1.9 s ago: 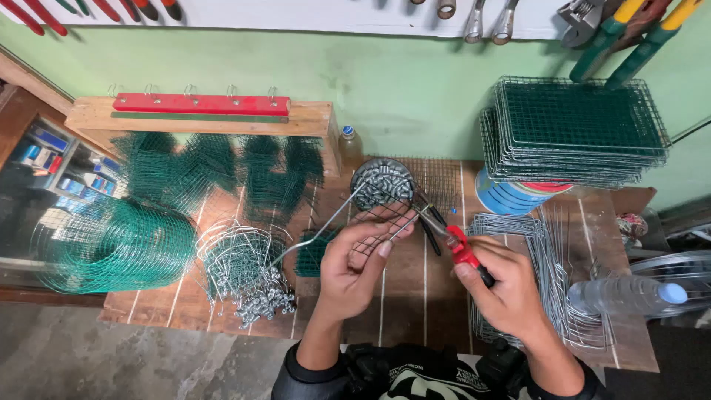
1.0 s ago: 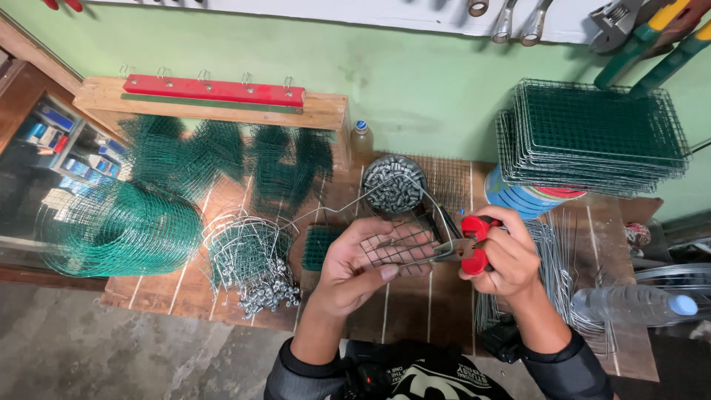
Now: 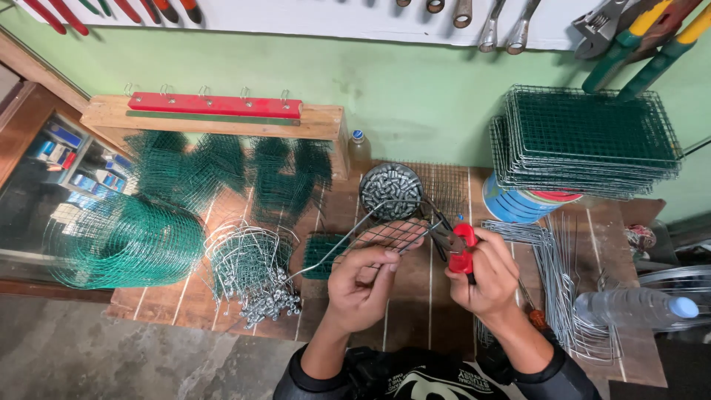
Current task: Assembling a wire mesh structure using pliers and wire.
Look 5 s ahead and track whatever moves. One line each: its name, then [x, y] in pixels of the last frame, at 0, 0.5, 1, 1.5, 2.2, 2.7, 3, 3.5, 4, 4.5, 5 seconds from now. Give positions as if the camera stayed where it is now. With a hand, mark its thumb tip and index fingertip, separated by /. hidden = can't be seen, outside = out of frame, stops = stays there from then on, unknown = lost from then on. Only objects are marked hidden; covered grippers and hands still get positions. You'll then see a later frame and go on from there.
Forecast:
red-handled needle-nose pliers: [458, 247] [452, 246] [458, 246] [470, 250] [474, 256] [472, 264] [471, 268] [472, 272] [505, 259] [503, 258] [514, 252]
mesh panel with bent wire frame: [388, 231] [381, 228] [391, 227] [395, 242] [401, 240] [402, 239] [403, 245] [421, 260] [441, 239] [423, 246] [404, 226]
left hand: [396, 262]/[396, 251] [394, 257]/[399, 246] [386, 264]/[377, 219] [387, 278]/[391, 225] [398, 270]/[396, 231] [412, 264]/[419, 247] [418, 262]/[426, 246] [420, 273]/[449, 263] [369, 268]/[376, 243] [417, 286]/[434, 247] [420, 264]/[405, 215]
right hand: [448, 256]/[463, 256] [448, 260]/[455, 253] [443, 262]/[462, 252] [460, 251]/[475, 243] [456, 266]/[476, 261] [463, 277]/[475, 273] [464, 287]/[468, 277] [469, 287]/[470, 284] [498, 270]/[508, 273] [494, 270]/[513, 273] [501, 271]/[520, 266]

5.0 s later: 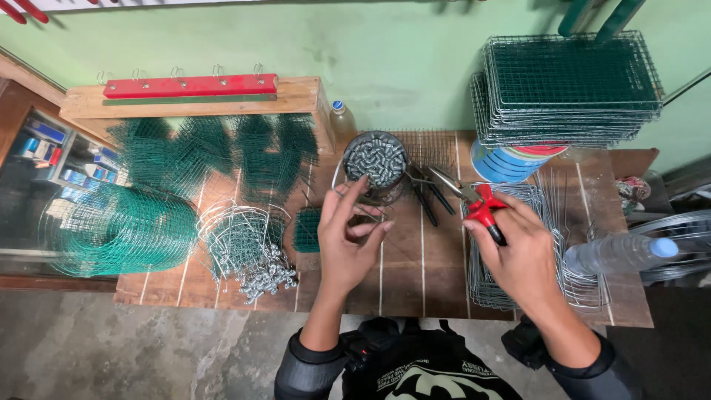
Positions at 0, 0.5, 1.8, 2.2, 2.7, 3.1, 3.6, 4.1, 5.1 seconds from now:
red-handled needle-nose pliers: [479, 204] [475, 223] [461, 236] [461, 234] [460, 233] [459, 234] [462, 220] [473, 207] [481, 222]
mesh panel with bent wire frame: [369, 189] [361, 189] [347, 179] [360, 173] [360, 172] [360, 181] [362, 159] [372, 148] [405, 167]
left hand: [388, 224]/[368, 177] [381, 215]/[370, 185] [382, 197]/[364, 167] [397, 198]/[380, 168] [396, 192]/[380, 164] [396, 188]/[387, 165] [394, 179]/[388, 152] [400, 187]/[385, 145] [417, 211]/[412, 172]
right hand: [467, 224]/[485, 217] [470, 242]/[476, 232] [454, 260]/[459, 250] [455, 258]/[464, 255] [453, 252]/[462, 251] [455, 249]/[465, 255] [456, 243]/[468, 241] [452, 227]/[474, 213] [463, 233]/[481, 228]

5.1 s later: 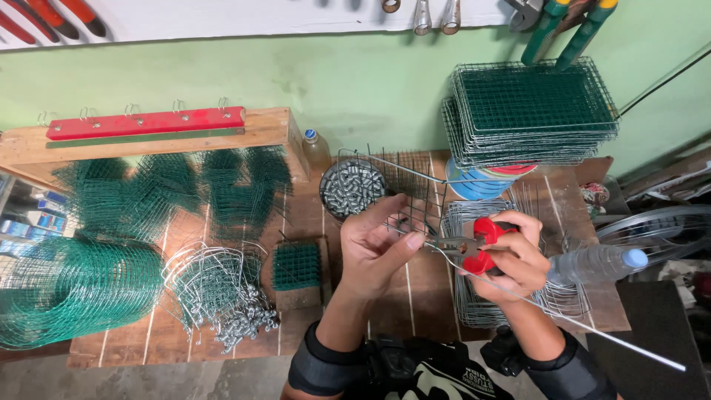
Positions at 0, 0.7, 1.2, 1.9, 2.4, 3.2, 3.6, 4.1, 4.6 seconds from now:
red-handled needle-nose pliers: [478, 246] [476, 247] [479, 249] [473, 249] [469, 248] [467, 255] [461, 254] [476, 259] [505, 260]
mesh panel with bent wire frame: [400, 198] [417, 205] [406, 198] [392, 211] [379, 216] [386, 238] [367, 206] [391, 192] [451, 211]
left hand: [416, 242]/[408, 202] [423, 252]/[425, 200] [412, 241]/[407, 194] [416, 240]/[411, 210] [409, 233]/[400, 223] [416, 226]/[413, 228] [397, 215]/[390, 199] [412, 229]/[402, 188] [461, 250]/[459, 203]
right hand: [460, 257]/[479, 251] [451, 278]/[471, 251] [450, 257]/[479, 252] [446, 269]/[471, 255] [448, 268]/[471, 265] [450, 275]/[469, 269] [448, 274]/[463, 267] [464, 273]/[486, 277] [490, 274]/[510, 263]

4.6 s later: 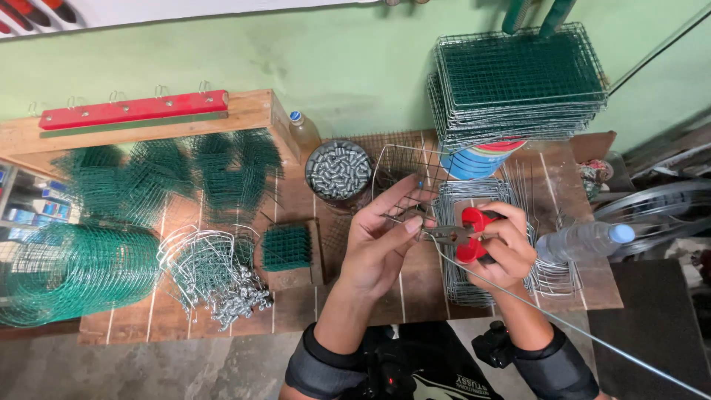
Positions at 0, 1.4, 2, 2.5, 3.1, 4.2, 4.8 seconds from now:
red-handled needle-nose pliers: [468, 236] [437, 215] [428, 219] [425, 218] [421, 187] [409, 193] [405, 202]
mesh panel with bent wire frame: [407, 187] [381, 172] [367, 162] [351, 155] [333, 136] [312, 140] [321, 138]
left hand: [415, 225]/[417, 178] [380, 202]/[392, 162] [377, 198]/[385, 155] [376, 193]/[373, 150] [354, 172]/[347, 133] [325, 185]/[301, 141] [337, 191]/[312, 138]
right hand: [451, 249]/[473, 239] [425, 215]/[444, 218] [415, 221]/[433, 219] [418, 221]/[429, 214] [424, 203]/[410, 200] [411, 210]/[405, 211] [405, 228]/[415, 215]

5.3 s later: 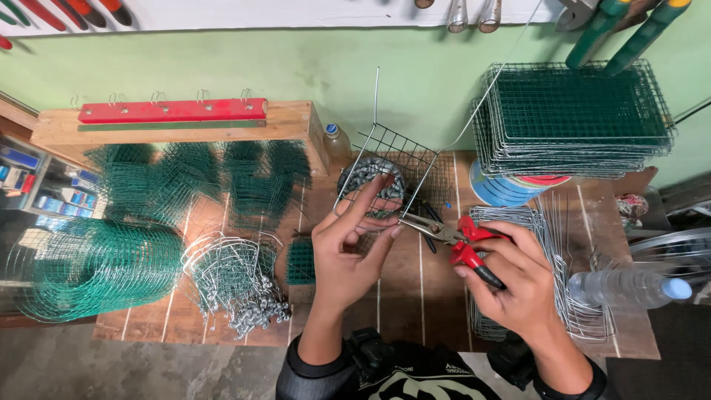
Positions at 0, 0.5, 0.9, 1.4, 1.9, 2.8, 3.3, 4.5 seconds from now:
red-handled needle-nose pliers: [462, 242] [462, 244] [456, 248] [458, 245] [449, 252] [448, 256] [448, 256] [470, 271]
mesh panel with bent wire frame: [386, 174] [386, 175] [387, 173] [389, 171] [391, 173] [396, 178] [404, 188] [443, 255]
left hand: [397, 226]/[380, 175] [395, 225]/[380, 175] [396, 221]/[382, 176] [399, 223]/[379, 173] [402, 223]/[384, 177] [402, 225]/[390, 184] [399, 227]/[392, 190] [406, 304]/[439, 237]
right hand: [461, 269]/[474, 259] [457, 263]/[478, 257] [456, 267]/[468, 261] [455, 266]/[466, 257] [455, 271]/[459, 263] [451, 275]/[455, 267] [458, 275]/[454, 278] [454, 304]/[473, 272]

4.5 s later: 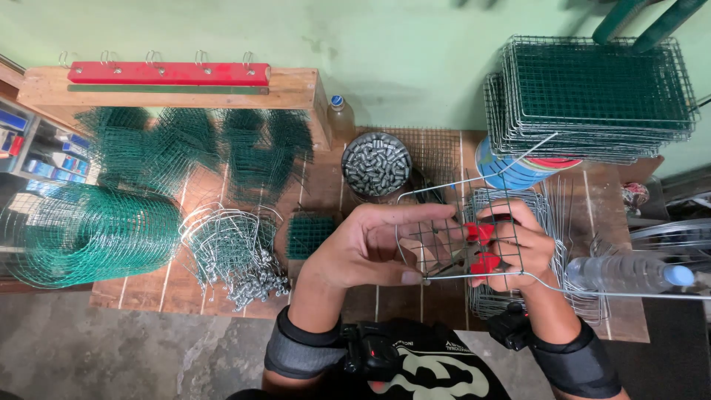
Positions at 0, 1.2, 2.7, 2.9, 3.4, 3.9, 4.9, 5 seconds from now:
mesh panel with bent wire frame: [453, 231] [458, 220] [462, 217] [462, 216] [465, 213] [462, 211] [453, 208] [455, 213]
left hand: [412, 280]/[450, 212] [423, 272]/[454, 201] [428, 264]/[451, 199] [425, 264]/[449, 200] [422, 259]/[450, 199] [425, 258]/[447, 196] [425, 257]/[438, 198] [430, 260]/[444, 205]
right hand: [458, 282]/[479, 250] [451, 276]/[489, 249] [453, 252]/[479, 244] [445, 261]/[474, 236] [448, 255]/[468, 239] [443, 259]/[471, 235] [435, 249]/[459, 229] [434, 249]/[451, 230]

